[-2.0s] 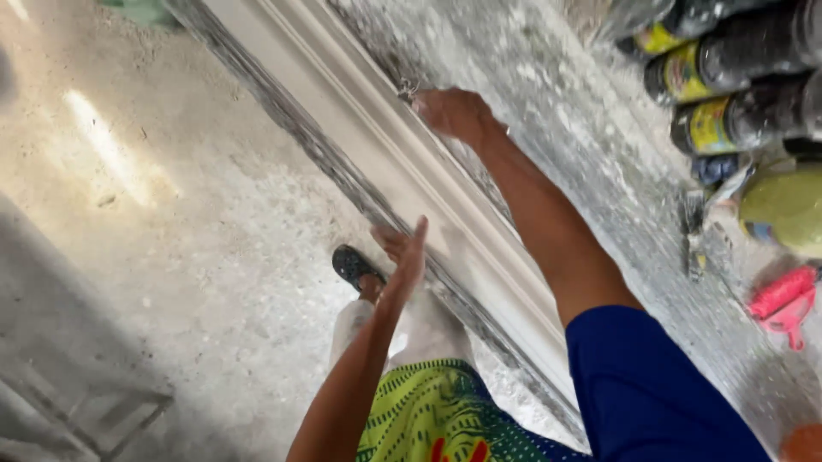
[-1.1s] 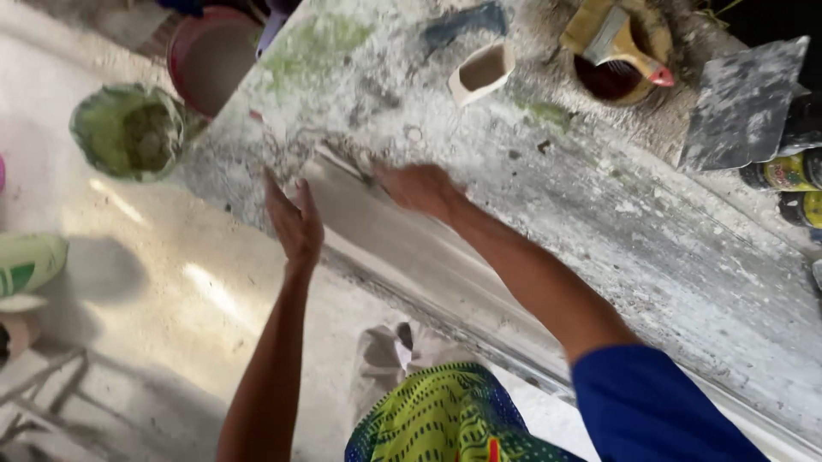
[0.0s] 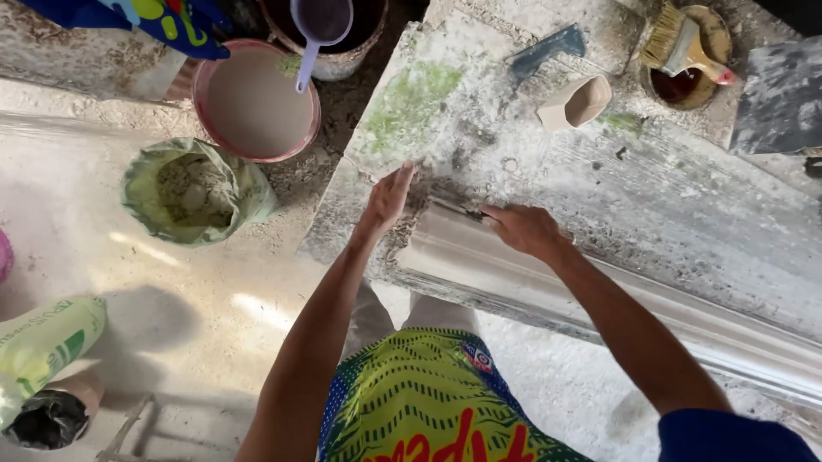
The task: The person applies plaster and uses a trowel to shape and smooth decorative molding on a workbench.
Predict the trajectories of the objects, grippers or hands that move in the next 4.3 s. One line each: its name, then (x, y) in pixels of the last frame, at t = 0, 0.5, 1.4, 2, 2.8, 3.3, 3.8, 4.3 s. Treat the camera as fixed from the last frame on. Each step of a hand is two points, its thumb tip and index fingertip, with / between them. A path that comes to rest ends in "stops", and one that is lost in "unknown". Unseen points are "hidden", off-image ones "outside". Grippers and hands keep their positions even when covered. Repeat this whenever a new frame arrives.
metal scraper with reddish handle: (485, 216) (587, 246) (486, 162) (439, 171) (363, 190) (372, 219) (363, 202) (304, 283)
left hand: (404, 167)/(410, 169) (435, 166)/(430, 140) (432, 166)/(426, 141) (415, 178)/(415, 148) (327, 204)/(327, 192) (299, 198)/(303, 195) (303, 204)/(321, 204) (277, 215)/(299, 215)
right hand: (480, 227)/(466, 210) (577, 251)/(567, 229) (494, 173)/(477, 157) (455, 182)/(437, 168) (371, 198)/(352, 194) (349, 209)/(361, 225) (371, 217)/(355, 189) (296, 275)/(308, 285)

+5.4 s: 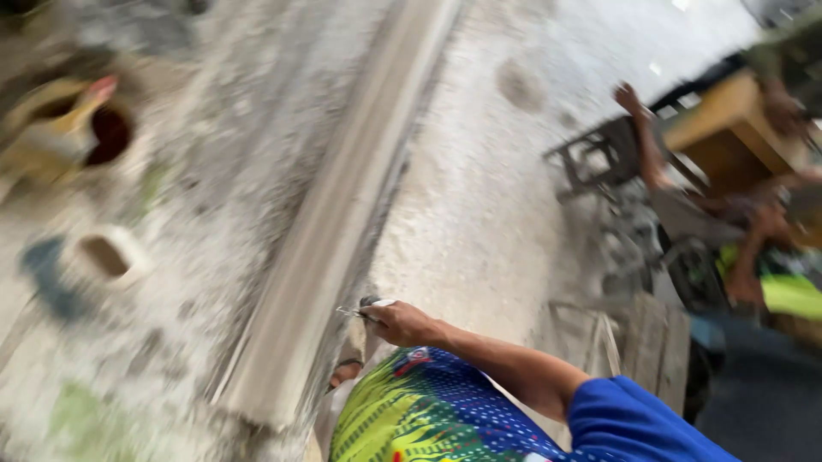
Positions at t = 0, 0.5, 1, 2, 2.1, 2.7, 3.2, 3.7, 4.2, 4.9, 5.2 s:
metal scraper with reddish handle: (370, 312) (478, 305) (487, 323) (320, 355) (297, 362) (238, 358) (295, 405) (285, 420) (296, 399) (304, 363) (288, 391)
right hand: (373, 325)/(361, 314) (473, 307)/(469, 308) (479, 311)/(474, 299) (329, 356)/(318, 353) (307, 360)/(295, 361) (243, 356)/(234, 351) (299, 406)/(289, 403) (291, 421)/(284, 417) (300, 410)/(290, 406) (310, 374)/(312, 363) (289, 399)/(292, 384)

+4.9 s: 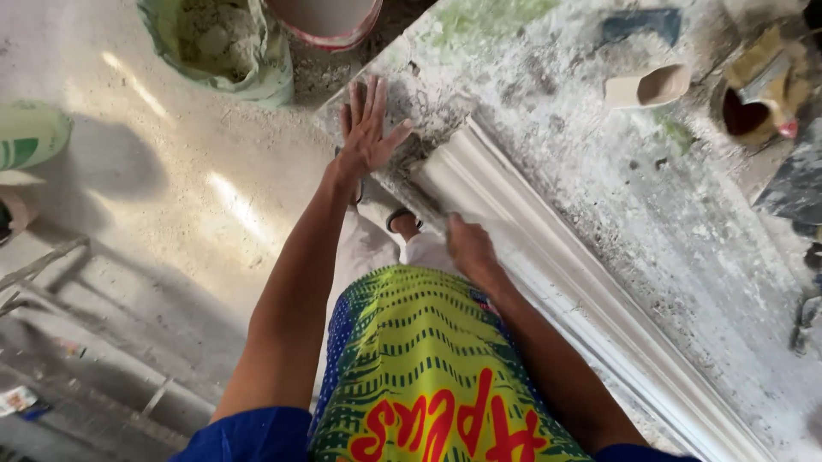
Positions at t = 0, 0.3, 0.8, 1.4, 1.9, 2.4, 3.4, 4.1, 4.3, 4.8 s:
metal scraper with reddish handle: (452, 221) (433, 198) (445, 211) (370, 146) (367, 128) (368, 220) (383, 193) (468, 249) (389, 174) (424, 206)
left hand: (413, 123)/(381, 78) (410, 137)/(377, 94) (390, 176)/(373, 154) (325, 114)/(319, 99) (302, 92)/(301, 84) (303, 107)/(302, 104) (448, 183)/(476, 162) stops
right hand: (442, 226)/(444, 225) (429, 199)/(435, 201) (443, 222)/(442, 219) (364, 158)/(371, 153) (371, 135)/(376, 143) (369, 202)/(378, 195) (417, 195)/(413, 188) (484, 251)/(475, 242) (411, 182)/(415, 196) (439, 210)/(444, 221)

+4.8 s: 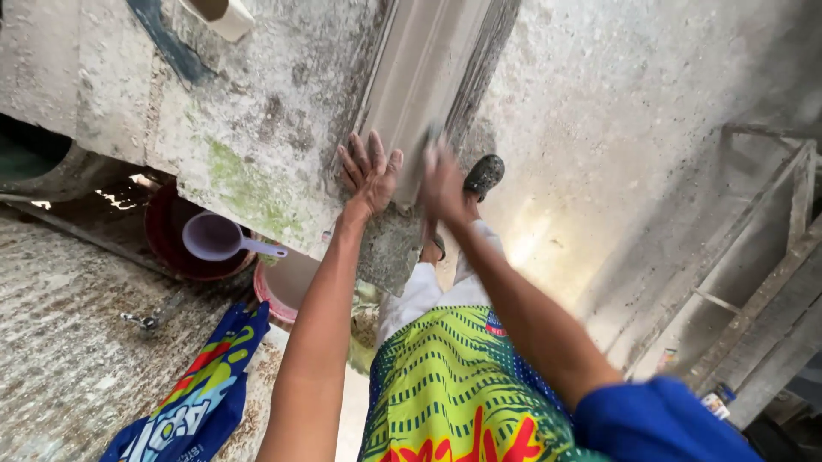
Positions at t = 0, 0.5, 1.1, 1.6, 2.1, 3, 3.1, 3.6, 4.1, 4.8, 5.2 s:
metal scraper with reddish handle: (432, 167) (450, 123) (452, 104) outside (441, 138) (432, 146) (447, 111) outside outside outside outside
left hand: (401, 153)/(370, 129) (392, 127)/(356, 104) (396, 129)/(360, 105) (408, 99)/(367, 72) (412, 84)/(376, 55) (409, 89)/(373, 61) (410, 90)/(373, 63) (415, 82)/(378, 54) (439, 48)/(401, 21) (453, 12)/outside (450, 8)/outside
right hand: (430, 152)/(440, 135) (456, 94)/(443, 110) (452, 97)/(444, 98) outside (449, 106)/(452, 87) (435, 119)/(449, 102) (448, 88)/(459, 69) outside outside outside outside

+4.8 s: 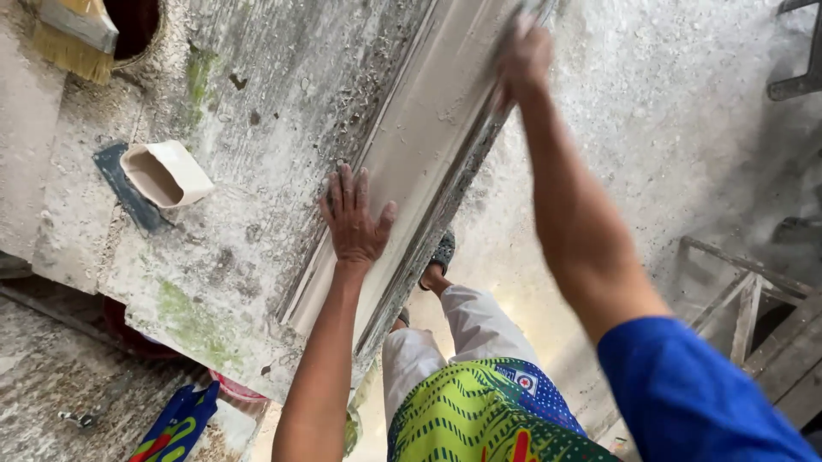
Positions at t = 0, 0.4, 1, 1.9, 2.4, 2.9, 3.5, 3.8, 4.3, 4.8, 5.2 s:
metal scraper with reddish handle: (514, 51) (441, 184) (478, 106) (509, 54) outside (539, 13) outside outside outside outside outside
left hand: (393, 204)/(361, 168) (391, 199)/(358, 165) (392, 202)/(359, 166) (466, 50)/(429, 18) (470, 41)/(435, 11) (468, 52)/(427, 17) outside outside outside outside outside
right hand: (521, 28)/(509, 40) (458, 148)/(441, 161) (487, 80)/(478, 98) (535, 5)/(503, 46) outside outside outside outside outside outside outside

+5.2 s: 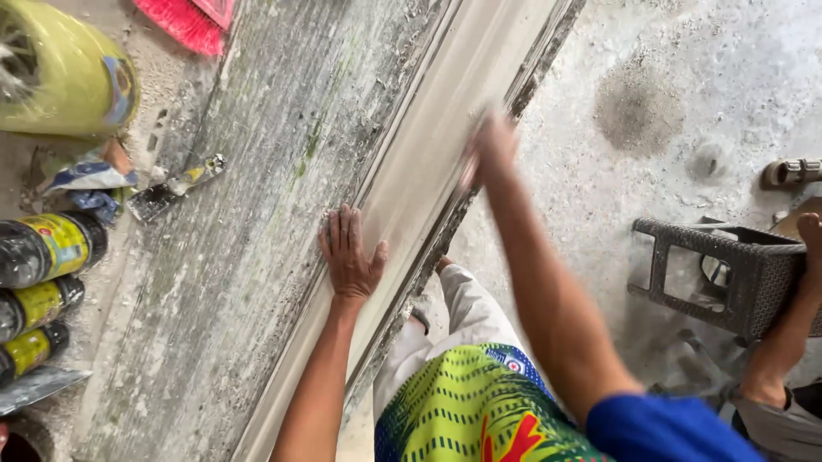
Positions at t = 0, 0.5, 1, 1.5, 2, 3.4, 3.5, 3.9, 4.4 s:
metal scraper with reddish handle: (479, 146) (464, 177) (402, 299) (538, 52) outside outside outside outside outside
left hand: (385, 240)/(352, 208) (386, 250)/(354, 215) (385, 245)/(353, 209) (385, 245)/(353, 211) (417, 151)/(374, 125) (476, 74)/(438, 43) (482, 45)/(442, 17) outside outside
right hand: (496, 99)/(481, 120) (463, 157)/(473, 165) (402, 278)/(414, 258) (540, 20)/(530, 39) outside outside outside outside outside

